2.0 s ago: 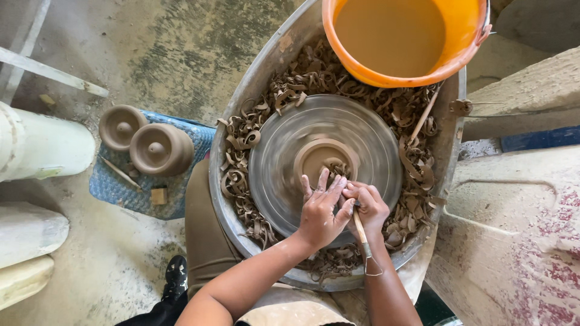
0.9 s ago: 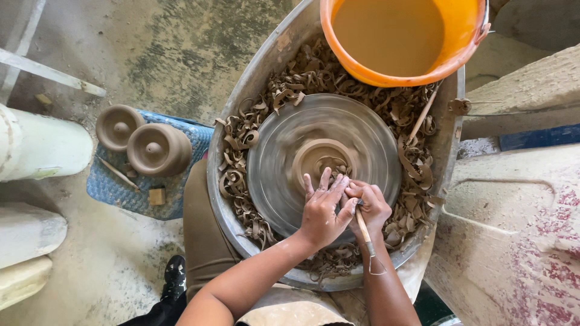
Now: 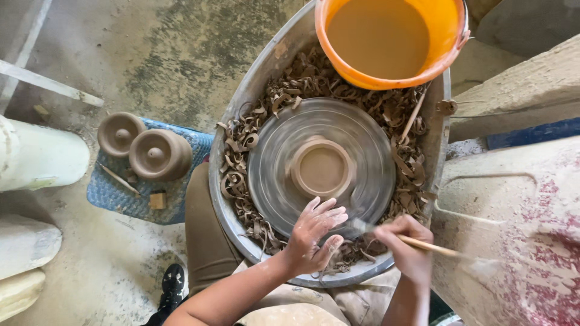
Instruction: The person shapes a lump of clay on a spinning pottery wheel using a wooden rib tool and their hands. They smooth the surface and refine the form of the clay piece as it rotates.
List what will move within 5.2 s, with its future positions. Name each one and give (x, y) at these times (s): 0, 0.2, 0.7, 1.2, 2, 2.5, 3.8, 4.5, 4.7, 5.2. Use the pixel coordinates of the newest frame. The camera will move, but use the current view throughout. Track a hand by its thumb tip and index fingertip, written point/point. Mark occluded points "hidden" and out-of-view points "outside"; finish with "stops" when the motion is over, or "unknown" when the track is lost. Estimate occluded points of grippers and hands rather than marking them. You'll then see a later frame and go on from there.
loop trimming tool with brown wooden handle: (421, 245) (412, 247) (398, 256) (397, 254) (364, 213) (365, 212) (369, 212) (408, 229) (400, 236) (363, 232)
left hand: (338, 235)/(345, 219) (353, 248)/(351, 214) (342, 249)/(340, 247) (325, 235)/(321, 243) (356, 186)/(341, 167) (355, 188)/(344, 169) (359, 187)/(355, 166) (348, 221)/(350, 233) (335, 208)/(339, 219) (356, 208)/(346, 188)
right hand: (377, 230)/(383, 233) (373, 240)/(384, 245) (355, 248)/(367, 253) (362, 235)/(367, 235) (342, 175)/(346, 180) (344, 177)/(347, 182) (345, 177)/(348, 182) (358, 234)/(369, 227) (350, 214)/(359, 214) (343, 197)/(347, 199)

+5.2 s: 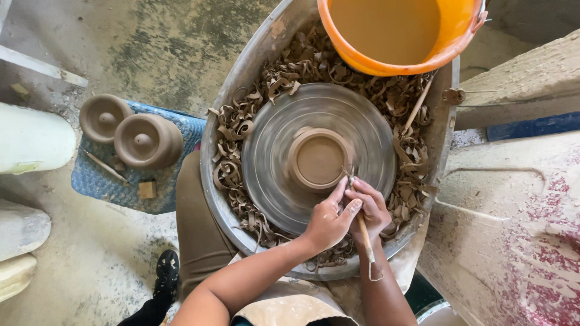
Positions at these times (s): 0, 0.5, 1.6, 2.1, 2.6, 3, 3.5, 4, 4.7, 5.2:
loop trimming tool with brown wooden handle: (362, 226) (360, 226) (361, 225) (360, 224) (458, 190) (428, 115) stops
loop trimming tool with pale wooden handle: (417, 106) (417, 106) (417, 106) (417, 106) (417, 106) (417, 106) (436, 124) (429, 175) (393, 214) (339, 210)
left hand: (356, 202)/(346, 179) (355, 204)/(344, 179) (355, 204)/(346, 178) (353, 206)/(345, 180) (356, 213)/(351, 188) (352, 224)/(354, 207) (343, 221)/(346, 204) (289, 169)/(264, 138) (306, 184)/(320, 189) (338, 199)/(319, 173)
right hand: (343, 190)/(348, 191) (340, 189)/(344, 192) (341, 187)/(346, 189) (341, 188)/(346, 190) (425, 185)/(449, 177) (422, 128)/(438, 126) (441, 127)/(428, 137) (412, 196)/(407, 193) (361, 193)/(372, 196) (320, 186)/(323, 189)

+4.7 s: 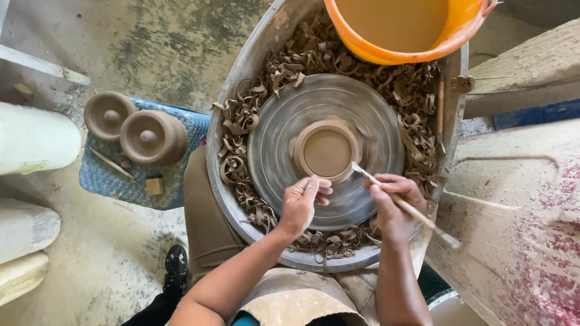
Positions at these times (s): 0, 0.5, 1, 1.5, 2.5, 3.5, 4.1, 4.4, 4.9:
loop trimming tool with pale wooden handle: (405, 206) (350, 203) (347, 198) (347, 197) (347, 198) (348, 200) (348, 200) (380, 202) (438, 225)
left hand: (315, 177)/(329, 182) (348, 192)/(328, 166) (347, 190)/(328, 164) (345, 188)/(328, 164) (348, 187)/(332, 164) (349, 187)/(333, 165) (347, 188)/(331, 165) (341, 197)/(336, 176) (341, 236)/(327, 243)
right hand: (371, 185)/(383, 188) (329, 179)/(333, 182) (329, 175)/(333, 178) (327, 174)/(332, 177) (329, 176)/(335, 178) (330, 176)/(335, 178) (329, 176)/(335, 177) (368, 171)/(375, 175) (407, 221)/(414, 224)

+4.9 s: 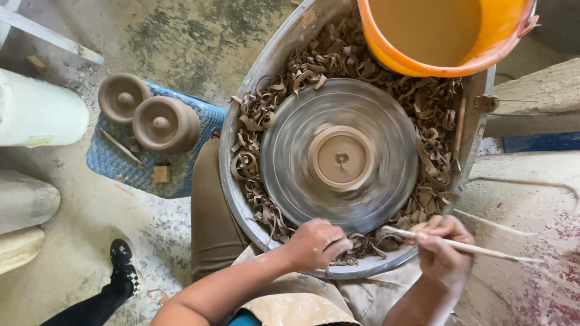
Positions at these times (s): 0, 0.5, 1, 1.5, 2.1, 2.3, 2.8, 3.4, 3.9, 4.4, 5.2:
loop trimming tool with pale wooden handle: (458, 245) (435, 227) (367, 211) (366, 210) (364, 210) (362, 210) (360, 210) (360, 209) (442, 215) (365, 209) (364, 210)
left hand: (350, 245)/(335, 250) (349, 200)/(334, 175) (371, 204)/(346, 175) (370, 203)/(348, 173) (369, 202)/(350, 172) (369, 202)/(348, 173) (365, 201)/(346, 172) (364, 200)/(345, 172) (348, 214)/(333, 232) (365, 205)/(348, 177) (366, 200)/(348, 175)
right hand: (422, 238)/(429, 242) (393, 212)/(402, 214) (347, 184)/(353, 185) (349, 183)/(355, 186) (348, 182)/(352, 187) (346, 182)/(351, 187) (344, 181)/(349, 186) (344, 179)/(349, 185) (405, 204)/(412, 210) (346, 184)/(350, 185) (345, 181)/(350, 185)

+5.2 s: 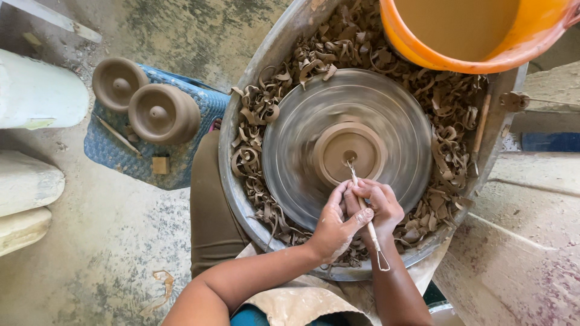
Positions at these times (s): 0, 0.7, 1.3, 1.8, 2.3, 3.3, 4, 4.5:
loop trimming tool with pale wooden handle: (368, 218) (367, 218) (367, 217) (367, 216) (367, 216) (366, 218) (365, 218) (471, 220)
left hand: (371, 208)/(353, 178) (370, 208)/(353, 179) (370, 204)/(354, 175) (369, 203)/(353, 176) (369, 203)/(353, 177) (367, 208)/(355, 179) (366, 209)/(355, 179) (373, 231)/(375, 206)
right hand: (350, 186)/(354, 191) (349, 186)/(353, 189) (349, 184)/(353, 188) (351, 184)/(354, 187) (349, 184)/(353, 188) (348, 187)/(354, 190) (348, 186)/(354, 192) (462, 178)/(464, 188)

